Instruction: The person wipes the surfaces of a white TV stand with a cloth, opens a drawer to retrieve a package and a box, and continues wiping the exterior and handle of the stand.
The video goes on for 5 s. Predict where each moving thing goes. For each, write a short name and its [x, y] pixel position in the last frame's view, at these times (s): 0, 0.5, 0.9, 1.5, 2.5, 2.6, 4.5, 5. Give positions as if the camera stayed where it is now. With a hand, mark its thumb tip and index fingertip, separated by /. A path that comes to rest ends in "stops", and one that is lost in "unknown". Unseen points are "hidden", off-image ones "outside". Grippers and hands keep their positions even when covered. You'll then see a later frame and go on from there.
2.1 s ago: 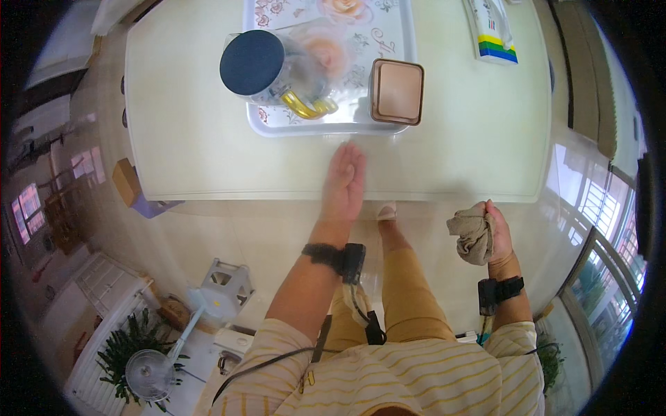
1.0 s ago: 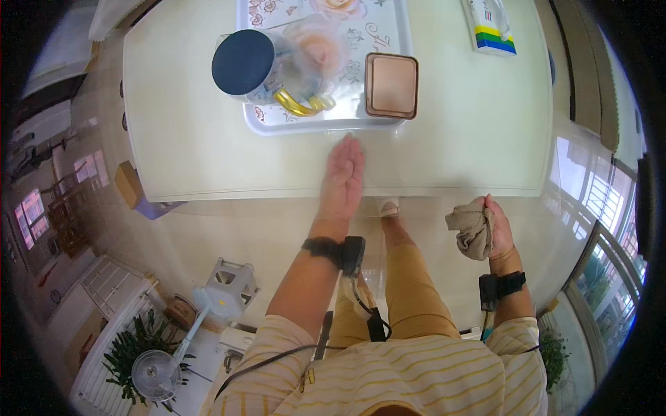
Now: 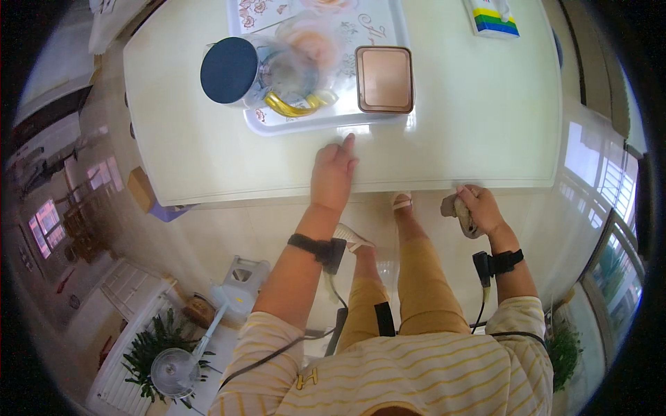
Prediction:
beige cloth: [460, 212] [461, 209] [462, 209] [333, 145] [358, 148] [382, 137] [456, 113] [394, 111]
left hand: [353, 162]/[353, 138] [352, 164]/[351, 140] [353, 163]/[353, 139] [345, 205]/[348, 210] stops
right hand: [458, 187]/[457, 198] [457, 183]/[462, 201] [458, 181]/[462, 200] [327, 171]/[313, 157] [379, 158]/[364, 142] [396, 151]/[382, 134] [451, 106]/[451, 89] [410, 112]/[399, 98]

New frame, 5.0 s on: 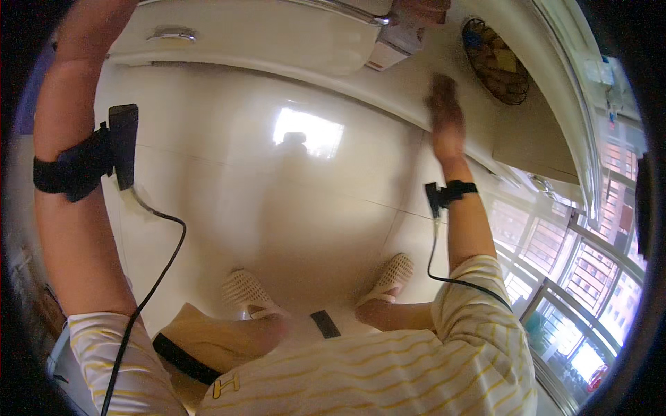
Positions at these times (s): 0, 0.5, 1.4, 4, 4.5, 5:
beige cloth: [443, 96] [477, 124] [485, 140] [485, 82] [494, 88] [470, 159]
glass and wire fruit bowl: [495, 62] [495, 62] [392, 220] [335, 197] stops
right hand: [443, 112]/[440, 90] [481, 99]/[484, 94] [434, 201]/[422, 190] [479, 87]/[480, 72] [485, 90]/[490, 78] [463, 152]/[466, 139]

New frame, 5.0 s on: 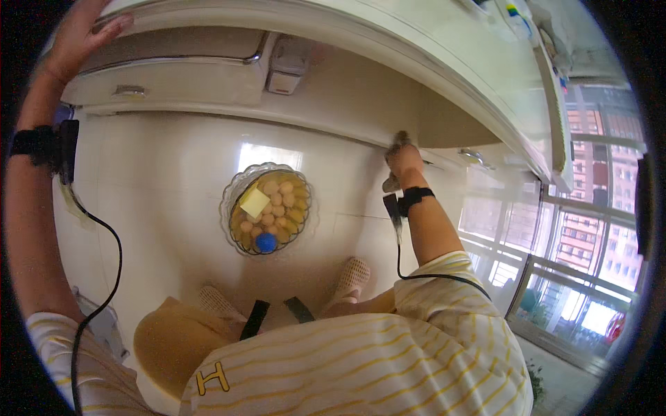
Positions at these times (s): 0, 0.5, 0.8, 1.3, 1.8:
beige cloth: [399, 156] [391, 145] [408, 154] [407, 200] [326, 123]
right hand: [393, 152]/[396, 139] [398, 162]/[388, 145] [413, 169]/[411, 156] [418, 192]/[411, 189] [308, 96]/[319, 57]

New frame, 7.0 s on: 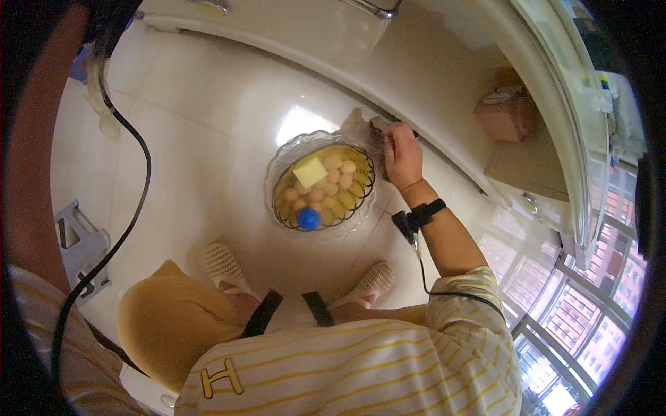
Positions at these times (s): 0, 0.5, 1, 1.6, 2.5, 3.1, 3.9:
beige cloth: [366, 133] [432, 120] [453, 95] [460, 118] [467, 148] [405, 37] outside
right hand: [380, 145]/[379, 129] [456, 132]/[455, 119] [442, 84]/[455, 71] [415, 37]/[420, 28] [453, 163]/[461, 146] [416, 41]/[425, 18] outside

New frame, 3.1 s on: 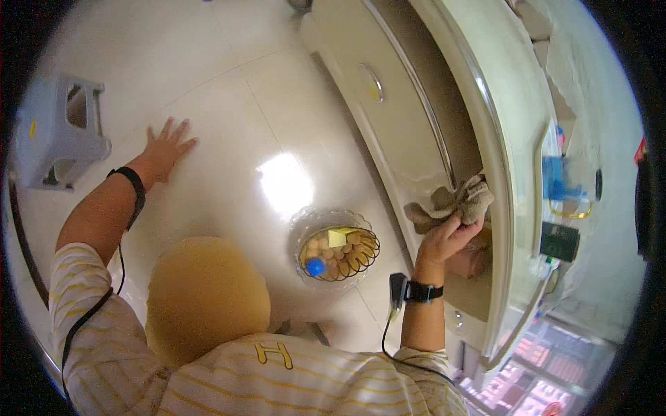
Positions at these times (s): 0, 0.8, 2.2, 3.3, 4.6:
beige cloth: [456, 204] [375, 13] [468, 114] [479, 127] [462, 180]
left hand: [164, 186]/[193, 138] [187, 216]/[186, 154] stops
right hand: [460, 210]/[471, 200] outside [462, 124]/[453, 132] [474, 133]/[465, 144] [477, 165]/[483, 172]

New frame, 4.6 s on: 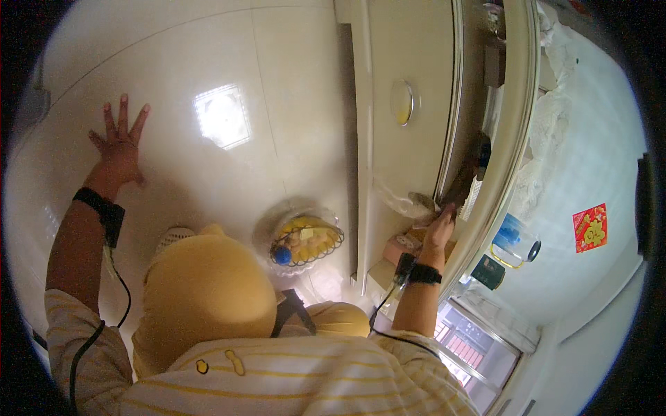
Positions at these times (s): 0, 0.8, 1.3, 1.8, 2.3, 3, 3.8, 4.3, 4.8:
beige cloth: [432, 203] [439, 187] hidden hidden hidden hidden [414, 198] [407, 206] [412, 195]
blue and white package: hidden hidden hidden hidden hidden hidden [433, 142] [436, 151] [409, 163]
left hand: [136, 188]/[141, 107] [137, 185]/[136, 105] [139, 186]/[134, 106] [137, 188]/[130, 107] [135, 185]/[130, 106] [136, 186]/[127, 107] [143, 178]/[140, 100] [425, 156]/[458, 122] [403, 152]/[416, 134]
right hand: [452, 201]/[450, 201] [443, 195]/[448, 196] [442, 186]/[447, 188] [436, 189]/[443, 190] [436, 188]/[442, 188] [435, 188]/[441, 188] [428, 195]/[439, 189] [423, 197]/[423, 190] [428, 191]/[434, 181]

